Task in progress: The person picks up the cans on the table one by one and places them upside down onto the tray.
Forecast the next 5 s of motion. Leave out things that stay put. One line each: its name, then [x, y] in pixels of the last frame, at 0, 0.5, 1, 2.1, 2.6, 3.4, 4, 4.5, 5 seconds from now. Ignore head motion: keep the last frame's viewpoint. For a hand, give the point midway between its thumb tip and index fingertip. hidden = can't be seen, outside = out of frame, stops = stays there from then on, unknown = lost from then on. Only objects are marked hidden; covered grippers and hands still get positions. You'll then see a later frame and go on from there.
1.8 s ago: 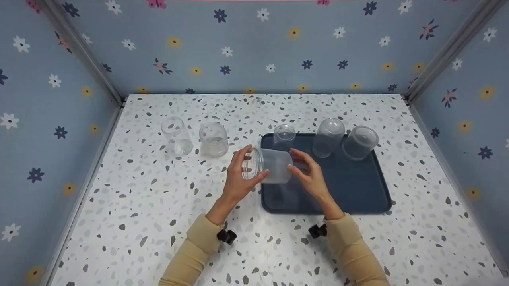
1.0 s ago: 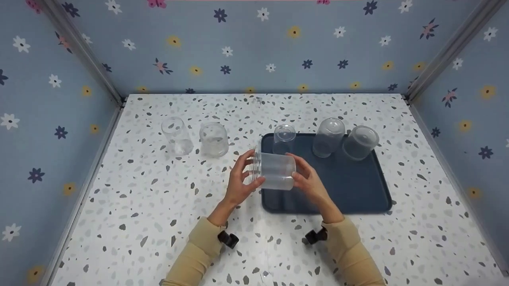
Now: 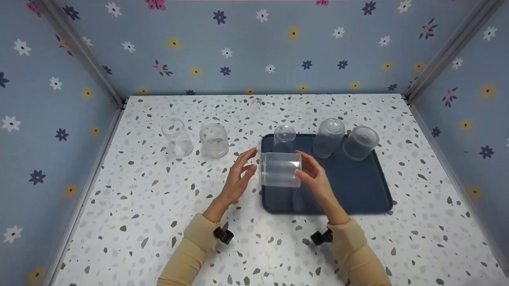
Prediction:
large frosted plastic can: [280, 170] [289, 172] [302, 175] [322, 182] [333, 183] [350, 180] [361, 180] [367, 180] [368, 180]
left hand: [251, 154] [242, 148] [232, 138] [218, 127] stops
right hand: [291, 158] [298, 160] [304, 163] [316, 169] [326, 169] [341, 167] [352, 166] [358, 166] [360, 167]

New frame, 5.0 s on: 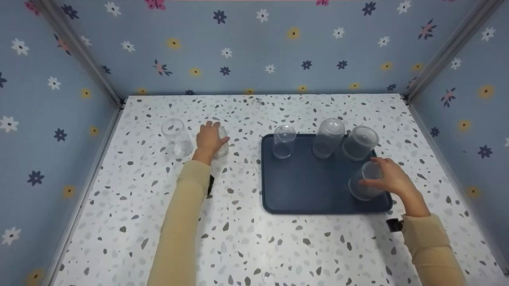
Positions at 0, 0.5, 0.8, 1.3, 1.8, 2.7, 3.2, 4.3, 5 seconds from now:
short clear plastic can: [215, 140] [215, 140] [215, 140] [215, 140] [219, 144] [230, 155] [239, 160] [262, 166] [272, 167]
left hand: [219, 126] [219, 127] [218, 126] [218, 127] [222, 128] [228, 136] [234, 143] [246, 148] [252, 151]
right hand: [360, 167] [361, 166] [360, 164] [355, 158] [344, 155] [321, 151] [311, 155] [294, 160] [290, 160]

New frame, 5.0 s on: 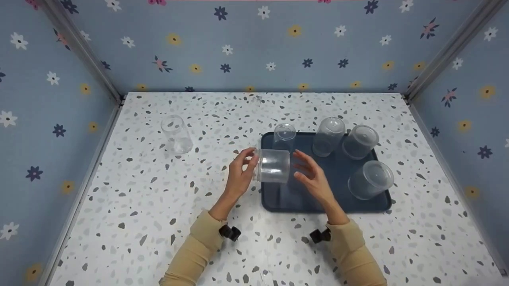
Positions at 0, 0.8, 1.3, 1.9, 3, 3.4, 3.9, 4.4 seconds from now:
short clear plastic can: [271, 165] [278, 169] [282, 169] [295, 171] [315, 178] [320, 179] [325, 181] [326, 181]
left hand: [251, 149] [257, 153] [255, 153] [236, 147] [198, 124] [190, 120] [180, 118] [174, 114]
right hand: [290, 159] [286, 161] [291, 161] [300, 162] [308, 170] [312, 171] [316, 173] [317, 174]

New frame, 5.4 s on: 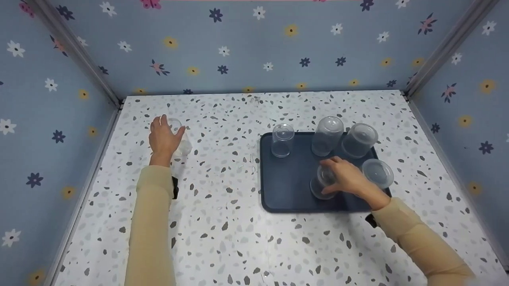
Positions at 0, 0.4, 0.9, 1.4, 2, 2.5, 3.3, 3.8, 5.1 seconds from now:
tall slim clear plastic can: [177, 137] [177, 137] [177, 137] [180, 139] [185, 144] [195, 148] [212, 157] [221, 161] [255, 165]
left hand: [168, 117] [169, 118] [170, 120] [174, 122] [178, 126] [187, 131] [202, 143] [208, 146] [231, 153]
right hand: [316, 174] [316, 174] [316, 174] [315, 174] [315, 173] [312, 164] [308, 152] [305, 152] [286, 160]

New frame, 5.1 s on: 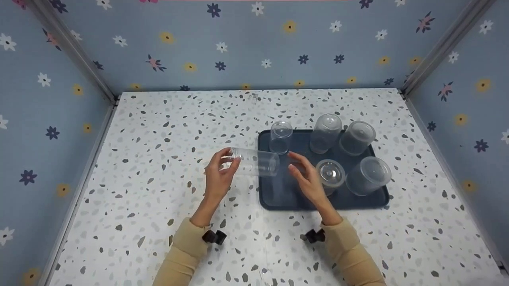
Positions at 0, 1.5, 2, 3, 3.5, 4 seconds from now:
tall slim clear plastic can: [254, 162] [265, 166] [267, 166] [283, 171] stops
right hand: [284, 157] [281, 157] [285, 155] [280, 158] [276, 160] [270, 162]

